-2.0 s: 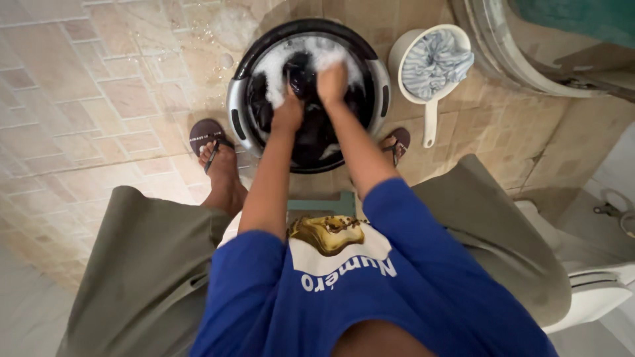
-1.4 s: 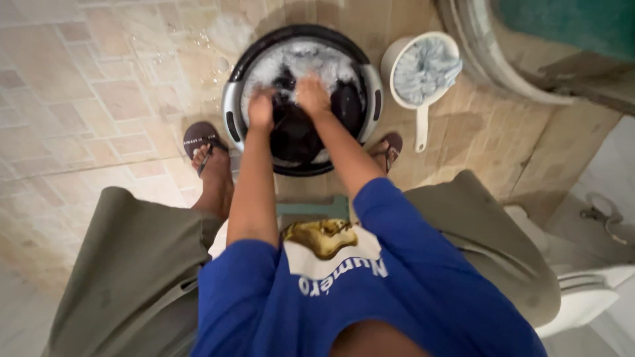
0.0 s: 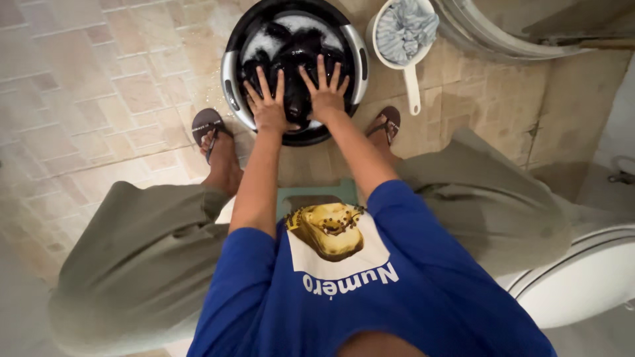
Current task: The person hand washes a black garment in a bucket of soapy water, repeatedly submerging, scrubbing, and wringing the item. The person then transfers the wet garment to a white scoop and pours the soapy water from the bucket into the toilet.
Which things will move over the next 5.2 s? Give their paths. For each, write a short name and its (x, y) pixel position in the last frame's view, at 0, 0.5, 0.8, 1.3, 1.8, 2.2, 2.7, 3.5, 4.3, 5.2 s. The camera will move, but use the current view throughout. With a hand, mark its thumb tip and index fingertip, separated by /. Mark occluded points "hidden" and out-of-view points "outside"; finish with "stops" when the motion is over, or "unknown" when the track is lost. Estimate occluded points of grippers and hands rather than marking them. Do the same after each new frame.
large black garment: (298, 71) (297, 73) (290, 77) (295, 67) (283, 69) (293, 78) (301, 89) (311, 95) (310, 92) (299, 84)
left hand: (298, 128)/(278, 69) (289, 122)/(285, 99) (288, 124)/(285, 110) (281, 122)/(282, 118) (300, 117)/(305, 110) (273, 82)/(279, 83) (287, 94)/(288, 70) (306, 116)/(327, 97) (267, 85)/(274, 71) (265, 68)/(262, 57)
right hand: (308, 117)/(301, 68) (309, 106)/(311, 101) (300, 112)/(306, 111) (304, 119)/(313, 115) (295, 64)/(296, 27) (304, 103)/(305, 95) (335, 92)/(332, 83) (313, 89)/(306, 79) (342, 85)/(355, 78) (329, 94)/(334, 84)

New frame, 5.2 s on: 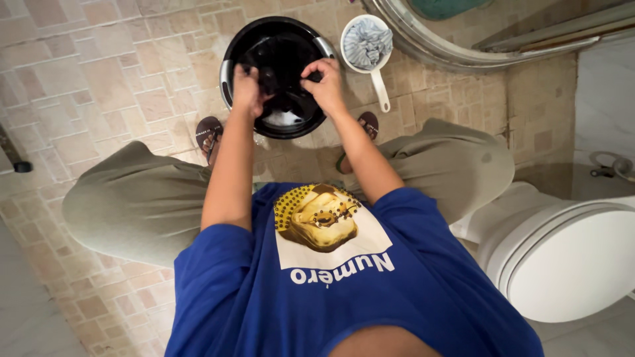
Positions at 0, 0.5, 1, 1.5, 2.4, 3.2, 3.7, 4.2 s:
large black garment: (281, 77) (282, 78) (291, 63) (278, 56) (283, 71) (292, 112) (295, 137) (278, 84)
left hand: (254, 66)/(252, 60) (242, 66)/(237, 54) (278, 49)/(283, 24) (253, 20)/outside (263, 95)/(263, 69) (276, 114)/(282, 99) (270, 119)/(277, 107) (265, 99)/(265, 89)
right hand: (305, 82)/(308, 73) (332, 71)/(318, 53) (314, 57)/(311, 45) (325, 71)/(315, 59) (300, 86)/(301, 56) (296, 120)/(298, 97) (303, 120)/(303, 110) (287, 98)/(288, 80)

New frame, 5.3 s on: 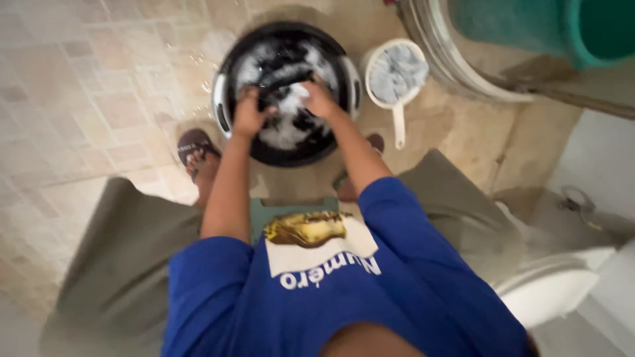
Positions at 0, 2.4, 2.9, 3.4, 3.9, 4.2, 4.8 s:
large black garment: (285, 84) (347, 63) (292, 134) (293, 109) (289, 101) (294, 123) (270, 190)
right hand: (305, 99)/(300, 85) (303, 117)/(322, 72) (342, 122)/(340, 97) (352, 120)/(354, 119) (306, 114)/(310, 88) (314, 139)/(318, 100) (310, 329)/(308, 282)

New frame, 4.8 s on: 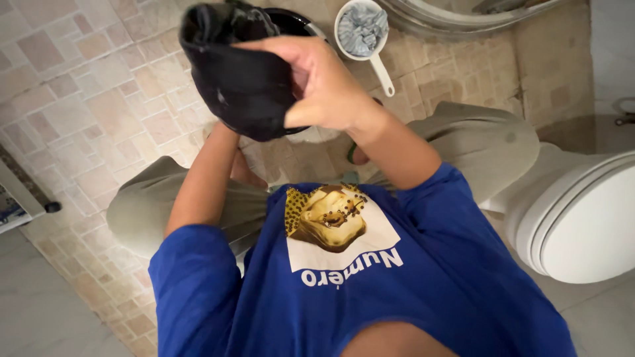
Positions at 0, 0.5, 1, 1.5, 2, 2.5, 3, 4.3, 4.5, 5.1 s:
large black garment: (241, 77) (282, 60) (285, 71) (271, 68) (267, 66) (257, 62) (263, 71) (270, 78) (271, 87) (266, 91)
left hand: (273, 82)/(265, 52) (233, 49)/(241, 39) (268, 72)/(268, 59) (256, 75)/(246, 62) (243, 70)/(247, 63) (248, 56)/(258, 53) (268, 65)/(271, 64) (239, 88)/(250, 94) (241, 102)/(248, 102) (238, 100)/(241, 97)
right hand: (265, 118)/(242, 55) (357, 83)/(330, 79) (315, 60)/(281, 62) (310, 44)/(292, 41) (281, 46)/(278, 26) (263, 77)/(266, 57) (263, 107)/(260, 88) (320, 44)/(322, 36) (349, 53)/(364, 19) (356, 44)/(364, 20)

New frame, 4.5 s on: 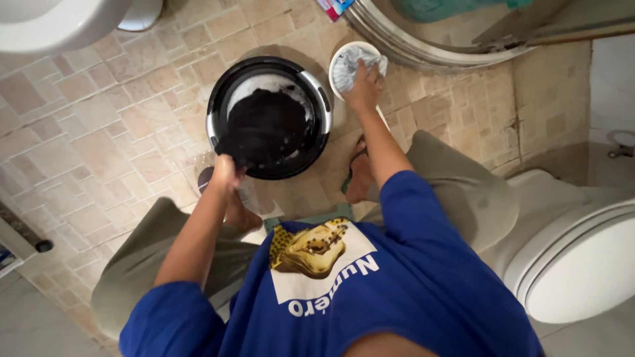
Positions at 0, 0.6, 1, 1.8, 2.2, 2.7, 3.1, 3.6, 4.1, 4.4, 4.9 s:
large black garment: (263, 127) (258, 135) (273, 135) (331, 106) (358, 70) (358, 74) (362, 73) (359, 74) (365, 75) stops
blue and white striped cloth: (355, 67) (351, 73) (375, 67) outside hidden hidden hidden hidden hidden hidden hidden
left hand: (233, 145)/(240, 144) (229, 150)/(233, 144) (243, 144)/(245, 133) (304, 103)/(304, 88) (351, 74)/(339, 57) (344, 94)/(336, 74) (339, 94)/(339, 74) (294, 122)/(294, 111) (274, 147)/(263, 135) (255, 128)/(253, 130) (263, 110)/(267, 108)
right hand: (344, 93)/(359, 61) (351, 82)/(359, 58) (397, 68)/(393, 52) outside (379, 50)/(377, 46) (377, 68)/(384, 58) (352, 86)/(358, 61) (353, 78)/(353, 66) (290, 120)/(286, 101) (289, 115)/(288, 107) (263, 102)/(273, 100)

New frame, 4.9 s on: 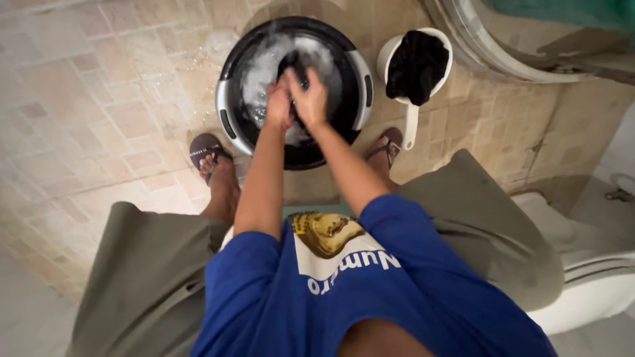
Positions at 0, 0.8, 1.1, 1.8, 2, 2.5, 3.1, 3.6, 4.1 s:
small black garment: (293, 75) (290, 102) (269, 88) (289, 82) (287, 80) (281, 82) (303, 85) (303, 120) (296, 141)
left hand: (283, 74)/(286, 70) (279, 107)/(271, 98) (277, 91)/(273, 87) (289, 62)/(289, 67) (288, 61)/(288, 70) (300, 100)/(275, 78) (293, 87)/(284, 79) (300, 111)/(299, 98) (284, 136)/(283, 135)
right hand: (289, 71)/(300, 68) (302, 109)/(304, 88) (290, 87)/(302, 66) (282, 106)/(285, 94) (281, 109)/(285, 93) (300, 92)/(318, 71) (300, 102)/(302, 87) (318, 117)/(296, 99) (320, 111)/(321, 109)

